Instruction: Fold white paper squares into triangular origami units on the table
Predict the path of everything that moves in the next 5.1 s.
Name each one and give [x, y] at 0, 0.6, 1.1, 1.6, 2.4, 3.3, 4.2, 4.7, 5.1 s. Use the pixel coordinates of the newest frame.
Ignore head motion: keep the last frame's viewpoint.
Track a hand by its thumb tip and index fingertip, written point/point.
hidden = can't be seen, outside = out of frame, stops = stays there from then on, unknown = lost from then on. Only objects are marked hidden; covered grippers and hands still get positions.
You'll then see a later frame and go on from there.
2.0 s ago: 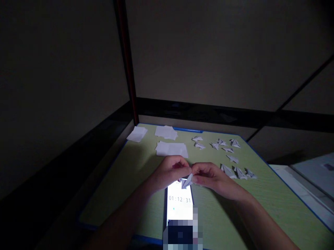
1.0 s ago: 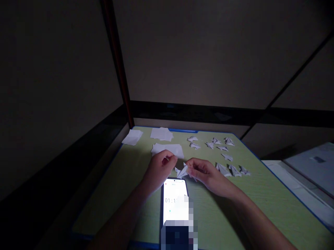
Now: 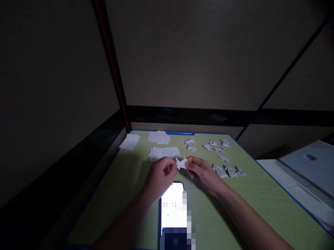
right hand: [184, 161]/[186, 168] [183, 163]/[185, 170] [182, 166]/[185, 169] [181, 165]/[184, 170] [181, 166]/[188, 169] [185, 169]/[183, 169] [180, 164]/[182, 166] stops

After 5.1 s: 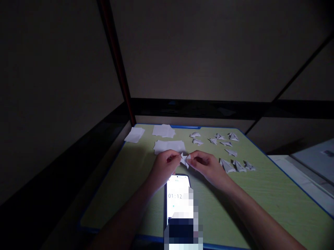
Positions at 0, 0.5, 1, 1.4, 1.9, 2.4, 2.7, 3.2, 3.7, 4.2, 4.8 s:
folded white origami paper: [185, 160] [188, 159] [188, 162] stops

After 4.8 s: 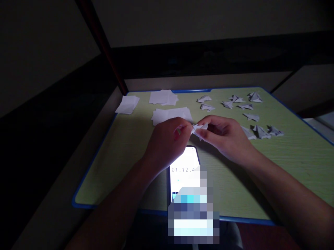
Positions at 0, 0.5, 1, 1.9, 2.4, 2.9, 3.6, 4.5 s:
left hand: [189, 128]/[190, 134] [189, 128]/[190, 134] [191, 130]/[192, 134] [190, 133]/[192, 136] [191, 133]/[192, 137] [191, 132]/[192, 139] [194, 135]/[194, 140] [194, 133]/[194, 140]
right hand: [195, 132]/[196, 133] [194, 131]/[196, 131] [197, 132]/[198, 133] [199, 132]/[199, 134] [198, 133]/[200, 134] [199, 133]/[201, 134] [201, 134]/[204, 136] [201, 135]/[204, 137]

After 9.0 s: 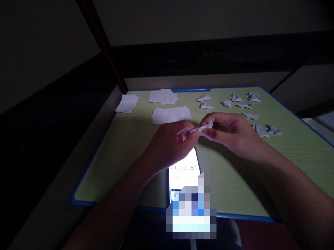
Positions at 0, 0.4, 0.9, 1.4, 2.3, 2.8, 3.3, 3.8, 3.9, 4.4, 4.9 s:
left hand: [195, 135]/[191, 142] [196, 135]/[192, 142] [195, 135]/[192, 142] [196, 135]/[191, 142] [196, 137]/[192, 143] [195, 136]/[189, 143] [195, 136]/[187, 144] [195, 136]/[187, 144] [195, 136]/[187, 143] [193, 132]/[193, 136] [194, 133]/[192, 134]
right hand: [201, 133]/[203, 134] [200, 133]/[203, 135] [200, 133]/[203, 135] [199, 135]/[203, 135] [200, 133]/[203, 134] [200, 133]/[203, 134] [200, 132]/[202, 134] [200, 132]/[202, 134] [199, 131]/[203, 133] [203, 123]/[208, 127] [201, 126]/[206, 129]

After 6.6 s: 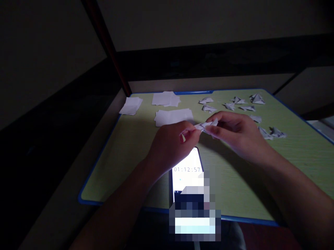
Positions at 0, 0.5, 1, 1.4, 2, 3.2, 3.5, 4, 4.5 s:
left hand: [197, 134]/[194, 138] [196, 134]/[193, 138] [195, 134]/[193, 138] [195, 133]/[192, 138] [198, 132]/[192, 140] [196, 133]/[192, 139] [196, 133]/[192, 139] [197, 143]/[185, 155] [187, 198]/[164, 216]
right hand: [205, 129]/[208, 132] [204, 129]/[208, 132] [204, 129]/[207, 132] [204, 129]/[207, 131] [204, 128]/[208, 131] [203, 130]/[207, 131] [203, 129]/[207, 132] [205, 126]/[209, 130] [207, 123]/[211, 128]

